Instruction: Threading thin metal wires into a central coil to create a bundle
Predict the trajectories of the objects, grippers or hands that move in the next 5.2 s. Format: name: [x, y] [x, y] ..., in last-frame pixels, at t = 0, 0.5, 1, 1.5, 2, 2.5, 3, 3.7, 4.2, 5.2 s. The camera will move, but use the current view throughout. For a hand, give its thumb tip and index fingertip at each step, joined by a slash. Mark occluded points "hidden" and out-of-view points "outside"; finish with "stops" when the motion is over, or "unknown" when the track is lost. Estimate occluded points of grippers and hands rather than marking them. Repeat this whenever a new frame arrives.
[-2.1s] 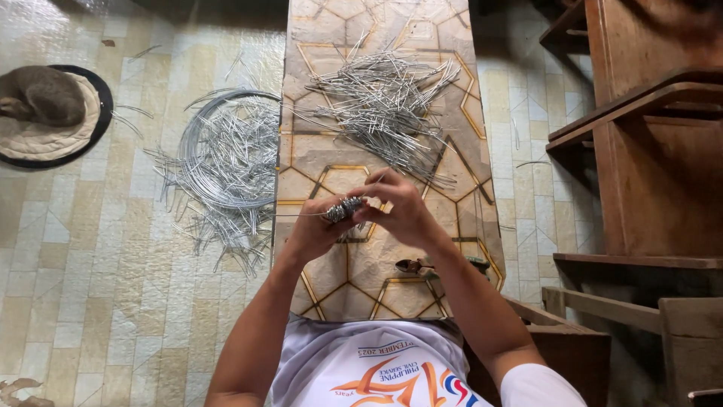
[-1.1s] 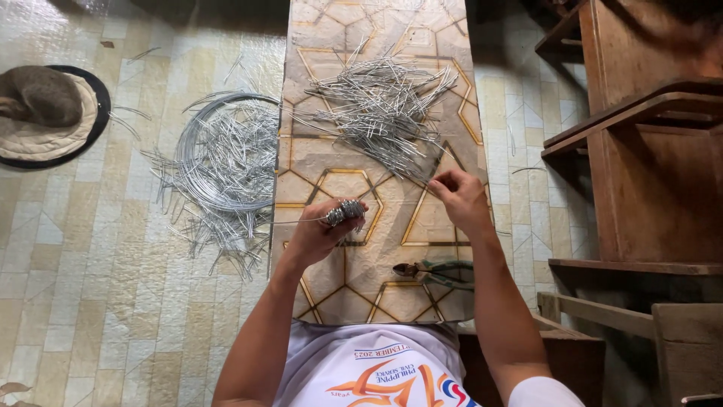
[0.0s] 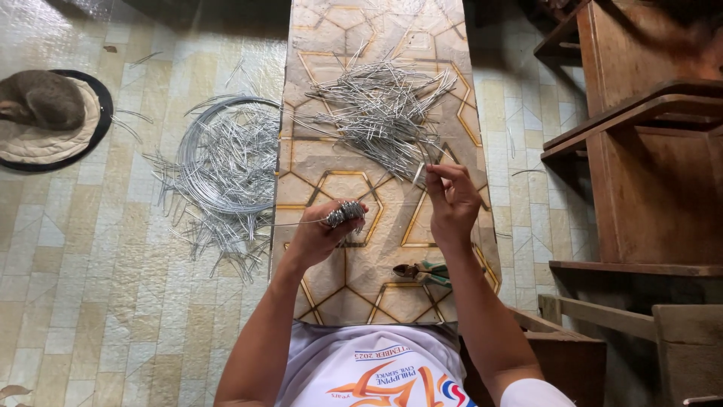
short bent wire piece: [419, 173] [389, 204] [389, 204] [394, 195] [400, 185] [408, 173] [373, 194] hidden hidden hidden
left hand: [363, 223]/[363, 209] [364, 224]/[363, 207] [363, 224]/[362, 207] [363, 224]/[361, 208] [362, 224]/[361, 208] [364, 226]/[362, 209] [363, 225]/[362, 208] [346, 223]/[348, 189] [347, 220]/[343, 206] [351, 217]/[349, 200]
right hand: [427, 171]/[430, 167] [413, 199]/[410, 192] [402, 194]/[392, 189] [396, 202]/[397, 199] [432, 173]/[429, 159] [417, 178]/[413, 168] [374, 203]/[376, 188] [356, 213]/[352, 202] [356, 205]/[352, 197] [356, 187]/[357, 190]

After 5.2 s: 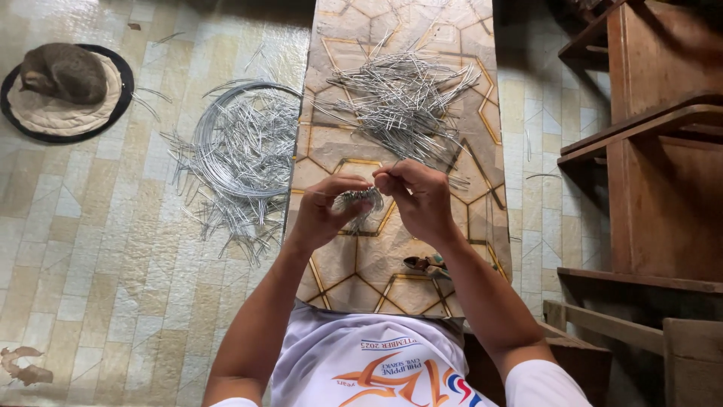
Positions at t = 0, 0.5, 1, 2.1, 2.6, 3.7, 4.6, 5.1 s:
bundle of wires threaded on a central wire: [360, 198] [364, 195] [368, 192] [380, 206] [387, 200] [385, 199] [388, 192] [380, 187]
left hand: [370, 204]/[368, 186] [376, 205]/[369, 176] [377, 187]/[378, 175] [401, 218]/[398, 193] [409, 212]/[414, 193] [409, 210]/[410, 195] [374, 178]/[381, 181] [346, 167]/[365, 175]
right hand: [378, 174]/[378, 176] [387, 171]/[390, 181] [394, 177]/[390, 181] [404, 179]/[405, 189] [415, 181]/[415, 187] [414, 180]/[410, 180] [410, 176]/[414, 178] [421, 172]/[419, 179]

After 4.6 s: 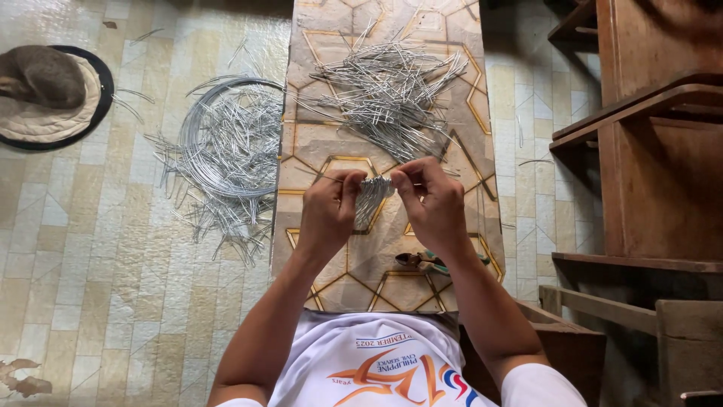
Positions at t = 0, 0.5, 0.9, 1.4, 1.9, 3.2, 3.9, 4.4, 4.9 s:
bundle of wires threaded on a central wire: [374, 190] [366, 185] [363, 186] [362, 186] [361, 181] [376, 179] [376, 177] [370, 186] [370, 188]
left hand: [359, 176]/[367, 179] [329, 166]/[350, 173] [313, 169]/[340, 173] [314, 160]/[336, 171] [311, 167]/[333, 171] [367, 152]/[398, 163] [400, 185]/[403, 163] [324, 162]/[383, 150] [332, 165]/[390, 167]
right hand: [396, 173]/[400, 174] [407, 168]/[406, 174] [411, 171]/[411, 174] [412, 167]/[414, 170] [410, 164]/[411, 168] [423, 158]/[421, 158] [402, 164]/[415, 160] [407, 166]/[419, 165] [395, 168]/[411, 165]

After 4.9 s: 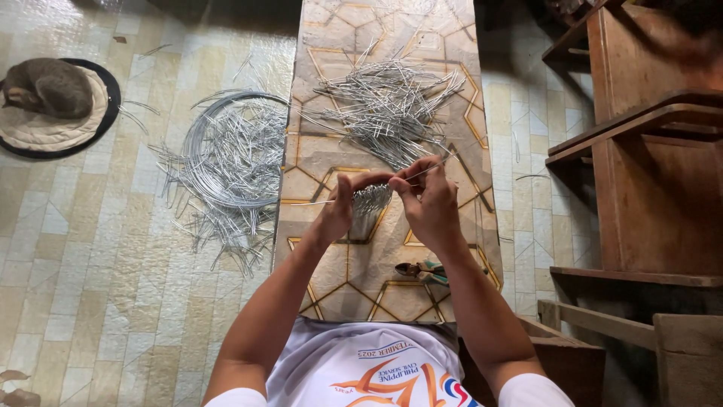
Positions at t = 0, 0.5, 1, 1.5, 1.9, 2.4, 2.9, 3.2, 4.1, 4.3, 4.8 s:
bundle of wires threaded on a central wire: [372, 197] [378, 186] [383, 186] [380, 187] [378, 186] [368, 192] [340, 216] [331, 230] [311, 239] stops
short bent wire piece: hidden hidden hidden hidden hidden hidden hidden hidden [416, 152] [411, 169] [423, 193]
left hand: [335, 174]/[391, 177] [402, 197]/[404, 167] [402, 192]/[405, 177] [399, 189]/[404, 181] [398, 188]/[400, 181] [393, 189]/[393, 190] [363, 213]/[361, 212] [354, 228]/[353, 226] [334, 236]/[342, 230] [334, 235]/[342, 229] [339, 238]/[348, 232]
right hand: [396, 178]/[412, 175] [399, 174]/[413, 172] [401, 173]/[413, 175] [409, 166]/[411, 162] [412, 161]/[415, 158] [405, 166]/[404, 163] [408, 173]/[415, 161] [405, 163]/[394, 156] [420, 154]/[416, 148] [422, 173]/[419, 171] [432, 186]/[420, 173]

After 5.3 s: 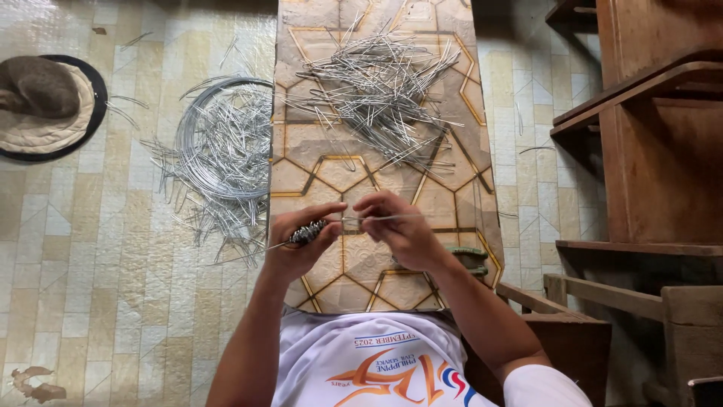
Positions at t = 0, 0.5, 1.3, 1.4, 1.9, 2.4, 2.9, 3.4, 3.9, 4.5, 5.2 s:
bundle of wires threaded on a central wire: [307, 232] [302, 225] [303, 219] [304, 220] [312, 222] [315, 220] [309, 221] [307, 220] [309, 221] [310, 218] [318, 222]
short bent wire piece: hidden hidden [431, 146] [420, 151] [392, 159] hidden hidden hidden hidden hidden hidden
short bent wire piece: hidden hidden hidden hidden hidden hidden hidden hidden [414, 166] [387, 183] [353, 205]
left hand: [339, 228]/[344, 212] [334, 212]/[333, 211] [336, 202]/[335, 206] [337, 203]/[335, 205] [345, 209]/[344, 210] [347, 216]/[342, 196] [343, 213]/[340, 209] [339, 206]/[338, 205] [340, 208]/[340, 209] [341, 213]/[340, 197] [352, 222]/[351, 215]
right hand: [365, 223]/[357, 206] [345, 169]/[352, 157] [438, 156]/[422, 139] [429, 164]/[413, 142] [398, 163]/[393, 143] [349, 203]/[344, 203] [402, 153]/[397, 146] [400, 156]/[401, 153] [427, 171]/[414, 159] [378, 203]/[367, 184] [358, 192]/[359, 197]

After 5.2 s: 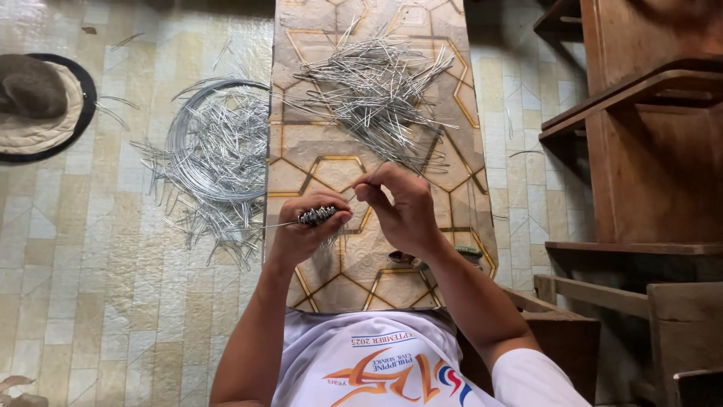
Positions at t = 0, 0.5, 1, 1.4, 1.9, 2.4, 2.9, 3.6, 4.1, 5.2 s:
short bent wire piece: hidden [437, 145] [473, 144] [423, 151] [389, 169] hidden hidden hidden hidden hidden
right hand: [358, 185]/[358, 190] [434, 150]/[434, 140] [466, 140]/[468, 137] [427, 151]/[424, 132] [394, 176]/[391, 160] [349, 199]/[346, 193] [352, 194]/[350, 190] [418, 166]/[419, 163] [418, 167]/[419, 166] [425, 177]/[419, 171]

